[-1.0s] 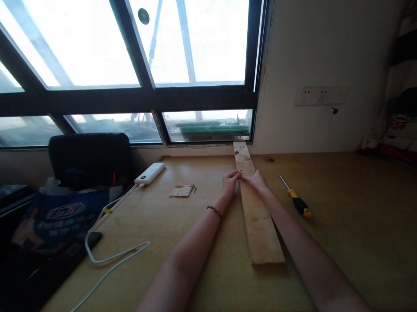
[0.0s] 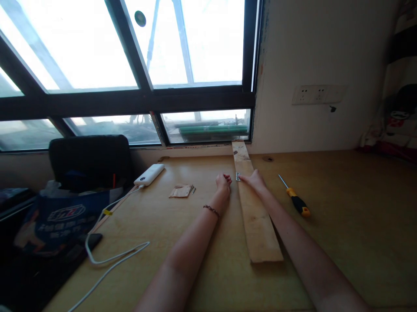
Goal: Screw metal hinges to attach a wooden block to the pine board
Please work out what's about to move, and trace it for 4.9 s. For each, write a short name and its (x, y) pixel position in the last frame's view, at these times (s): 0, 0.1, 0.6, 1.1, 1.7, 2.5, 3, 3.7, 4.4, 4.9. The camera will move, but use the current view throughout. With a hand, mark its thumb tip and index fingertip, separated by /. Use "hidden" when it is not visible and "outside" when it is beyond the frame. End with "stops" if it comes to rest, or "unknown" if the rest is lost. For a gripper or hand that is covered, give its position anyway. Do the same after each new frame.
long pine board: (253, 205) (254, 205) (253, 208) (248, 209) (248, 209) (248, 209) (249, 208) (251, 208) (248, 210) (248, 226)
small dark screw: (228, 177) (229, 181) (214, 195) hidden hidden hidden hidden hidden hidden hidden
left hand: (226, 173)/(227, 175) (229, 179)/(228, 179) (215, 201)/(216, 194) (197, 193)/(196, 195) (196, 192)/(196, 185) (195, 192)/(194, 192) (194, 192)/(189, 187) (234, 182)/(233, 180) (238, 182)/(236, 177) (232, 182)/(230, 182)
right hand: (239, 176)/(252, 173) (239, 176)/(251, 173) (239, 176)/(252, 173) (239, 177)/(252, 173) (239, 177)/(252, 173) (239, 176)/(251, 172) (239, 176)/(252, 173) (239, 176)/(252, 173) (241, 174)/(250, 173) (272, 189)/(276, 187)

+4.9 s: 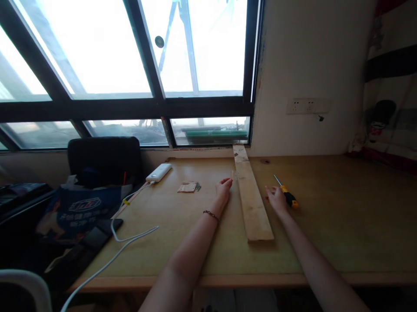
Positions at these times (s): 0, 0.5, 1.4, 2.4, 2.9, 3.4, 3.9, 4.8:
yellow and black screwdriver: (287, 192) (287, 192) (287, 192) (279, 183) (240, 202) (221, 187) (202, 189) (203, 188)
small metal hinge: (233, 176) (187, 184) (190, 187) stops
left hand: (233, 178)/(231, 179) (182, 185)/(182, 186) (183, 187)/(179, 189) (225, 201)/(228, 195) (240, 216)/(236, 211) (219, 198)/(216, 197) (205, 193)/(198, 193) (206, 194)/(199, 191)
right hand: (266, 185)/(271, 184) (262, 188)/(266, 185) (261, 190)/(266, 187) (277, 184)/(277, 183) (238, 214)/(240, 201) (248, 194)/(247, 191) (252, 191)/(251, 190) (256, 189)/(256, 189)

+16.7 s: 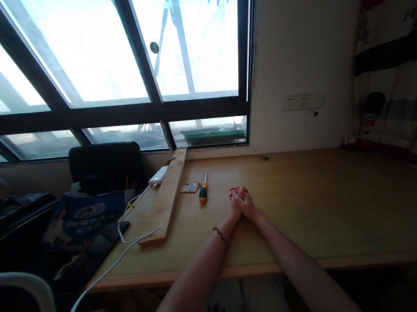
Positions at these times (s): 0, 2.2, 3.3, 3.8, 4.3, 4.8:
left hand: (245, 187)/(246, 193) (233, 190)/(234, 182) (234, 201)/(232, 199) (234, 190)/(233, 185) unknown
right hand: (234, 194)/(231, 191) (233, 197)/(233, 181) (223, 215)/(213, 210) (245, 195)/(240, 183) (242, 197)/(237, 186) (249, 189)/(249, 183)

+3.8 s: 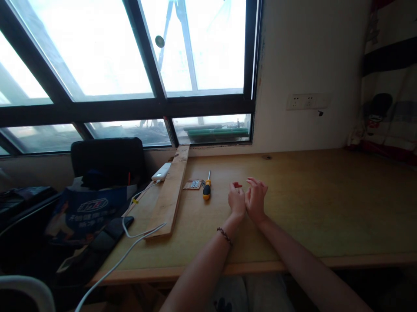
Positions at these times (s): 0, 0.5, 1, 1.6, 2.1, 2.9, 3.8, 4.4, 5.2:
yellow and black screwdriver: (208, 185) (208, 185) (208, 185) (220, 176) (258, 178) (285, 182) (286, 183) stops
right hand: (251, 193)/(245, 181) (247, 194)/(243, 184) (253, 187)/(254, 181) (251, 183)/(251, 181) (255, 177)/(254, 180) (284, 185)/(284, 184) (284, 186)/(285, 185) (282, 185)/(286, 182) (266, 183)/(266, 176)

